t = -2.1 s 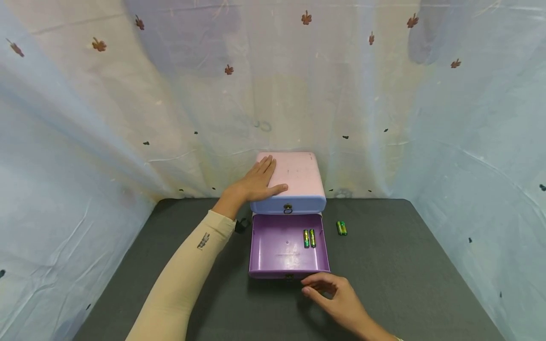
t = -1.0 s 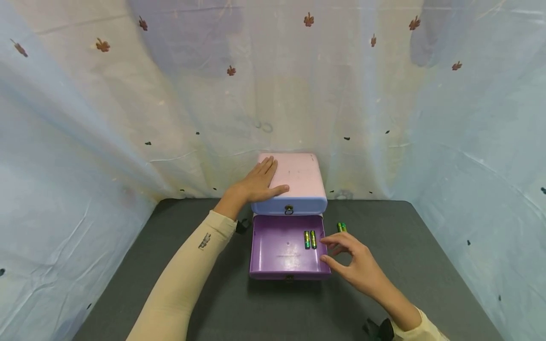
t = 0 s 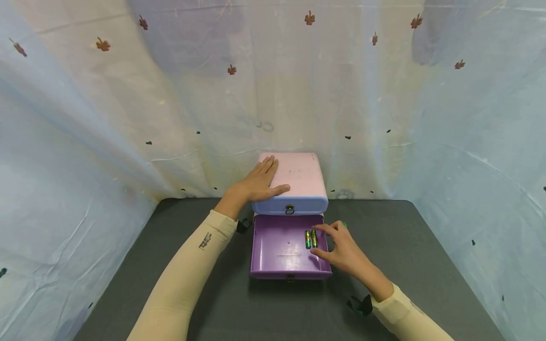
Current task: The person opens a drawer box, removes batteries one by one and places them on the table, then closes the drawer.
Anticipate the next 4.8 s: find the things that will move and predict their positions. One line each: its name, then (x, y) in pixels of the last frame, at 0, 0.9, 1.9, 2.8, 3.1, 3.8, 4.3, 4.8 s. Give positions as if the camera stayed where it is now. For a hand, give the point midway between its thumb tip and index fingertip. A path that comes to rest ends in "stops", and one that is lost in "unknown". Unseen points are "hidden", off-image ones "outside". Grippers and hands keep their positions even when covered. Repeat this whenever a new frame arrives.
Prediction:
green and yellow battery: (308, 240) (309, 240) (309, 239) (312, 240) (318, 239) (331, 241) (341, 244) (344, 245)
right hand: (308, 241) (304, 241) (304, 242) (308, 242) (313, 241) (326, 243) (337, 246) (341, 247)

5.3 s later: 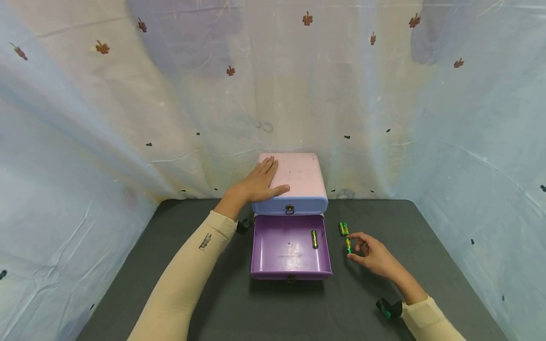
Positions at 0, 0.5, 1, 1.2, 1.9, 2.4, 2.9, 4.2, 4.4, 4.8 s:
right hand: (345, 248) (347, 249) (347, 249) (347, 249) (347, 249) (348, 247) (344, 243) (320, 241) (316, 241) (313, 242)

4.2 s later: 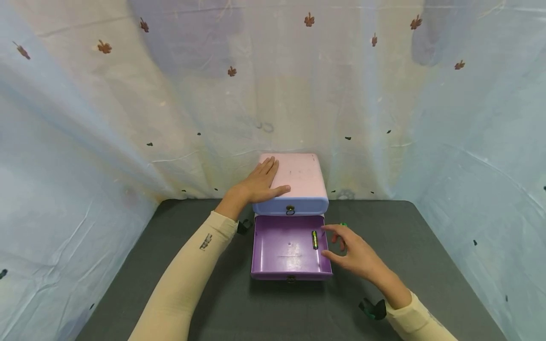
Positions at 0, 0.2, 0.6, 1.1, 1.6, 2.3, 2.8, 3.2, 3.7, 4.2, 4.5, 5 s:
green and yellow battery: (315, 240) (315, 240) (315, 240) (315, 240) (315, 240) (315, 240) (314, 241) (317, 237) (320, 237) (329, 236) (334, 238) (340, 243)
right hand: (320, 242) (316, 242) (313, 243) (312, 242) (311, 242) (311, 243) (311, 244) (313, 240) (316, 240) (324, 240) (330, 243) (337, 247)

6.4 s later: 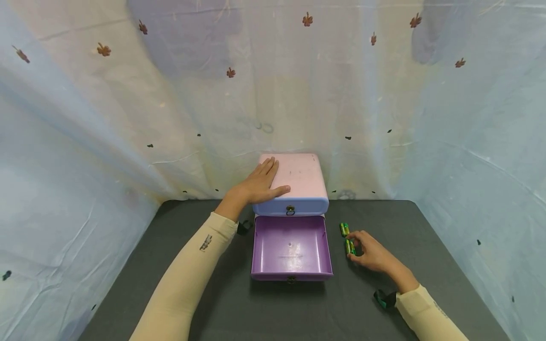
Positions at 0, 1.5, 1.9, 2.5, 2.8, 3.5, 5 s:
right hand: (345, 248) (344, 251) (343, 249) (343, 248) (340, 247) (333, 251) (307, 294)

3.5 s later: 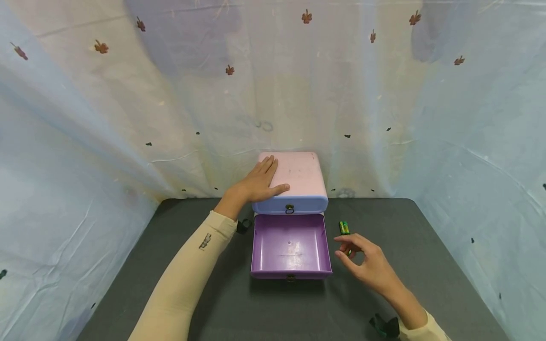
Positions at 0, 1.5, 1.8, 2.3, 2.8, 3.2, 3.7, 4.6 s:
right hand: (333, 249) (307, 292) (302, 297) (297, 297) (294, 293) (291, 294) (290, 294) (288, 287)

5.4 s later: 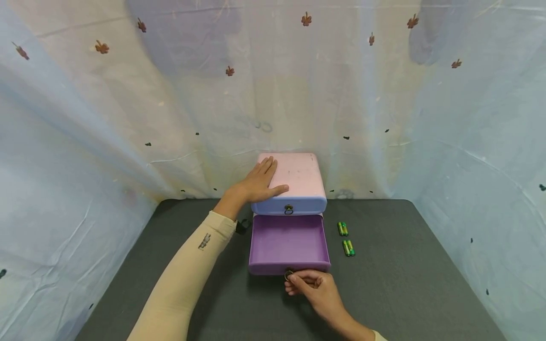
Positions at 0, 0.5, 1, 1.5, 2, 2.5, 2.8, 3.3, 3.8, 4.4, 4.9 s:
purple drawer with ring pull: (289, 245) (288, 241) (288, 237) (288, 233) (288, 231) (288, 229) (288, 227) (289, 225) stops
right hand: (286, 280) (284, 270) (284, 260) (284, 252) (284, 247) (284, 240) (284, 236) (284, 232) (284, 229) stops

